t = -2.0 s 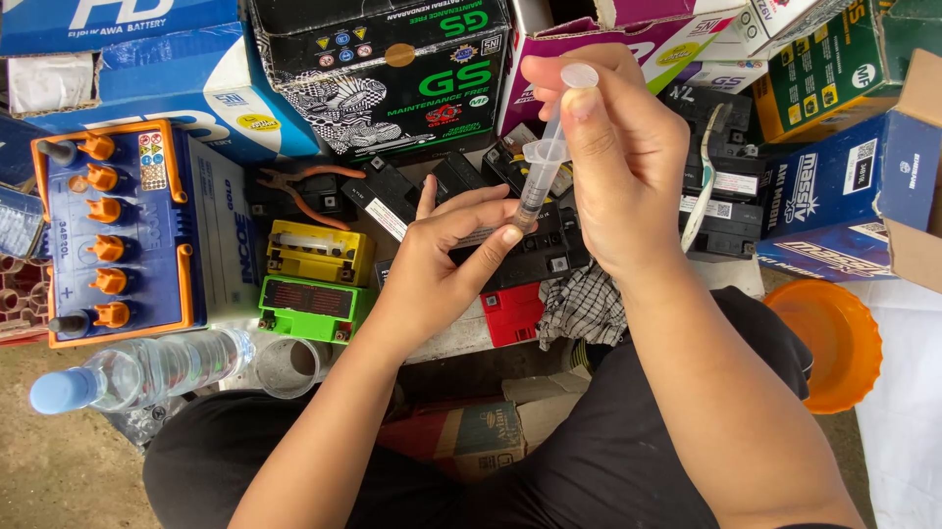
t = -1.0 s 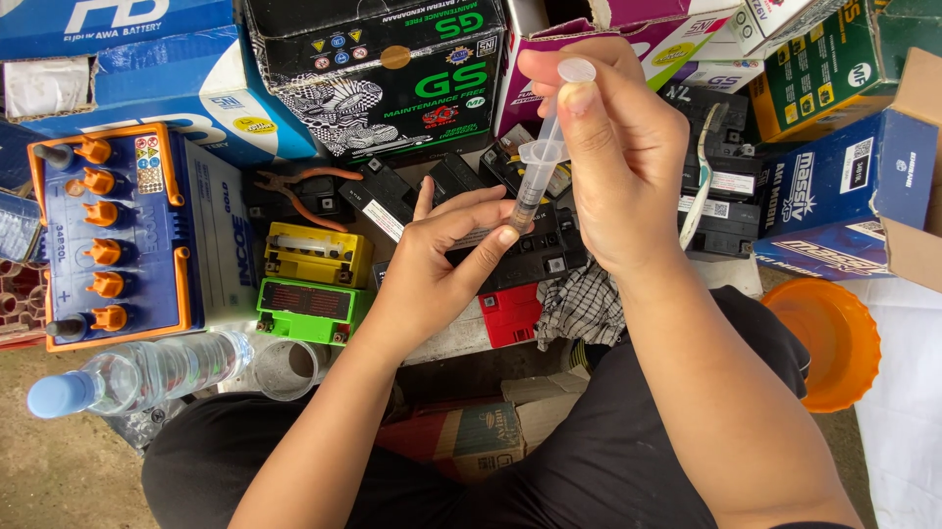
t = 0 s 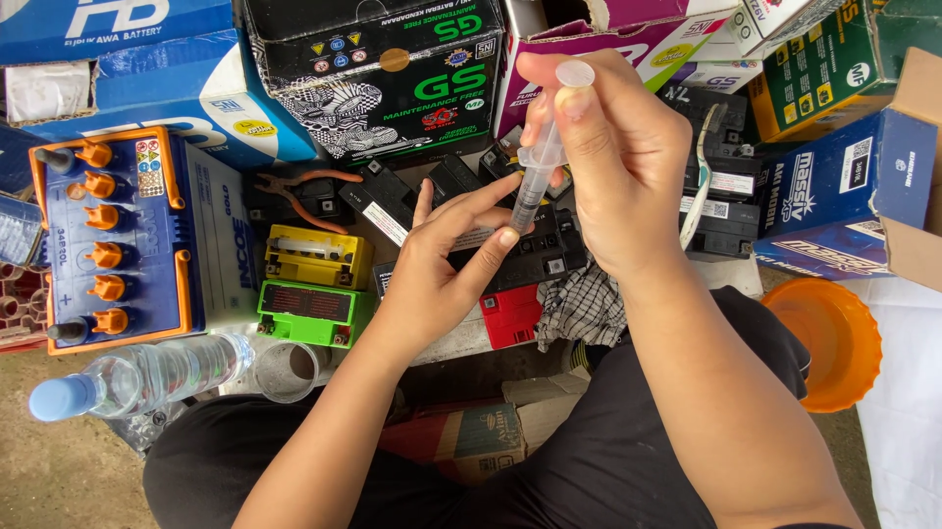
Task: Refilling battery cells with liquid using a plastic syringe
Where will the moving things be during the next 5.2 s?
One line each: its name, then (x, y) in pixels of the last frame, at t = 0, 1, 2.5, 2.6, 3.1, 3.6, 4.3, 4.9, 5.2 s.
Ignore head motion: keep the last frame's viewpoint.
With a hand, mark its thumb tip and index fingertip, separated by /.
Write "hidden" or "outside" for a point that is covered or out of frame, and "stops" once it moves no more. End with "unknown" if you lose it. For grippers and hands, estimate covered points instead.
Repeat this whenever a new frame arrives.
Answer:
left hand: (514, 240)/(517, 181) (517, 246)/(524, 223) stops

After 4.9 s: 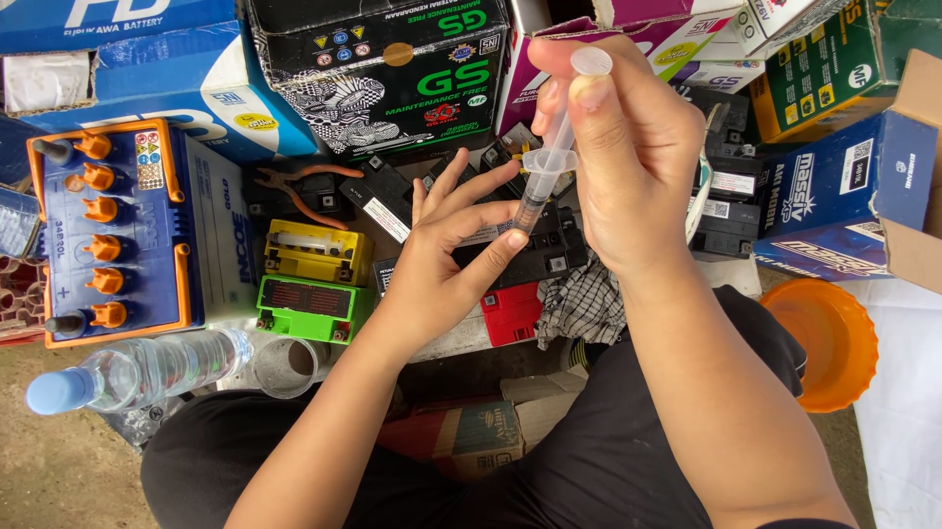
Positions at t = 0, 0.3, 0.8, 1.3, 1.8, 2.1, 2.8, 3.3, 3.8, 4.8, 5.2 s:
right hand: (583, 86)/(536, 55) (581, 88)/(536, 56) (578, 89)/(532, 59) (584, 82)/(537, 51) (584, 81)/(538, 49) (585, 81)/(538, 48) (589, 77)/(541, 44) (589, 77)/(541, 44) (594, 72)/(545, 40) (596, 72)/(548, 36) (600, 69)/(551, 34)

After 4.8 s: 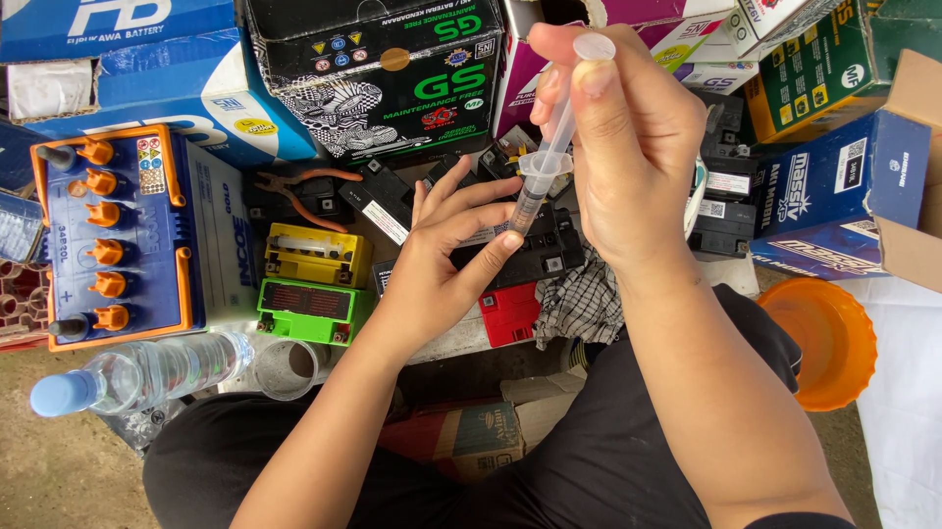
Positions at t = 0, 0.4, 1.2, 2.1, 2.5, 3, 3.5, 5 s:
clear plastic syringe: (548, 162) (548, 162) (547, 164) (550, 175) stops
right hand: (584, 72)/(538, 39) (587, 70)/(541, 37) (589, 65)/(543, 31) outside (532, 103)/(523, 63) (673, 126)/(587, 64) (606, 111)/(589, 89) (604, 95)/(581, 76)

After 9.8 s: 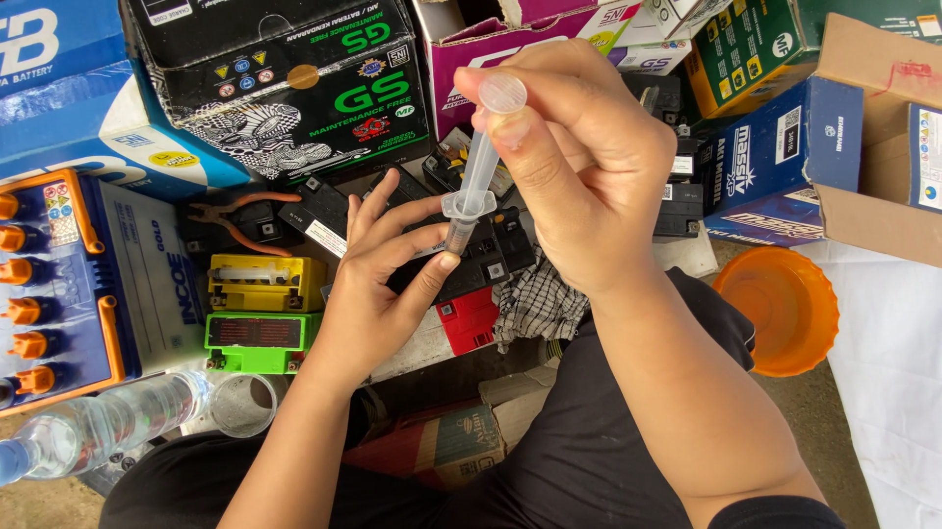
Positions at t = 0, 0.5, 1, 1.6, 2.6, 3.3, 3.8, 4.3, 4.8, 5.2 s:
clear plastic syringe: (471, 197) (470, 198) (472, 196) (473, 195) (469, 193) (468, 194) (402, 179) (355, 360) (597, 398) (720, 406)
left hand: (455, 264)/(465, 240) (453, 265)/(464, 238) (454, 263)/(464, 239) (451, 263)/(462, 237) (451, 262)/(462, 236) (450, 263)/(461, 237) (433, 256)/(444, 229) (463, 323)/(477, 254) (544, 345)/(595, 318) (634, 379)/(712, 367)
right hand: (494, 117)/(474, 78) (493, 120)/(474, 77) (496, 116)/(477, 73) (502, 112)/(482, 71) (495, 102)/(473, 66) (494, 113)/(474, 74) (655, 97)/(570, 7) (405, 379)/(415, 260) (611, 349)/(614, 348) (706, 372)/(717, 365)

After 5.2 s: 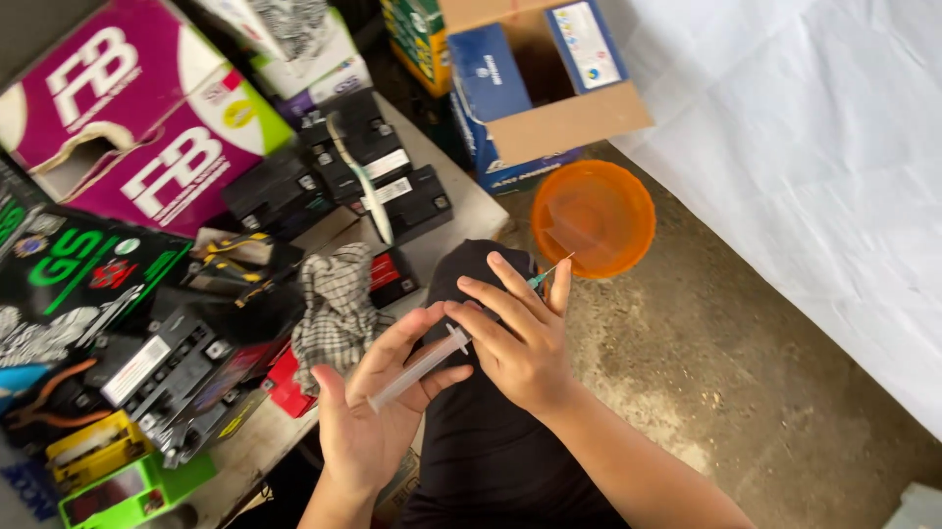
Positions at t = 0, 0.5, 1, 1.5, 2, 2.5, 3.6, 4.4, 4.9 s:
clear plastic syringe: (456, 341) (542, 303) (563, 282) (560, 272) (565, 264) (560, 268) (554, 255) stops
left hand: (316, 363)/(427, 313) (452, 286)/(529, 267) (499, 265)/(549, 250) (512, 247)/(553, 238) (528, 242)/(559, 240) (521, 243)/(550, 242) (511, 246)/(537, 243) (519, 239)/(537, 230) (541, 233)/(542, 227)
right hand: (459, 313)/(452, 305) (548, 292)/(540, 272) (575, 279)/(604, 253) (564, 294)/(588, 246) (560, 306)/(575, 249) (557, 308)/(569, 252) (593, 278)/(616, 227) (575, 294)/(561, 293) (551, 340)/(544, 332)

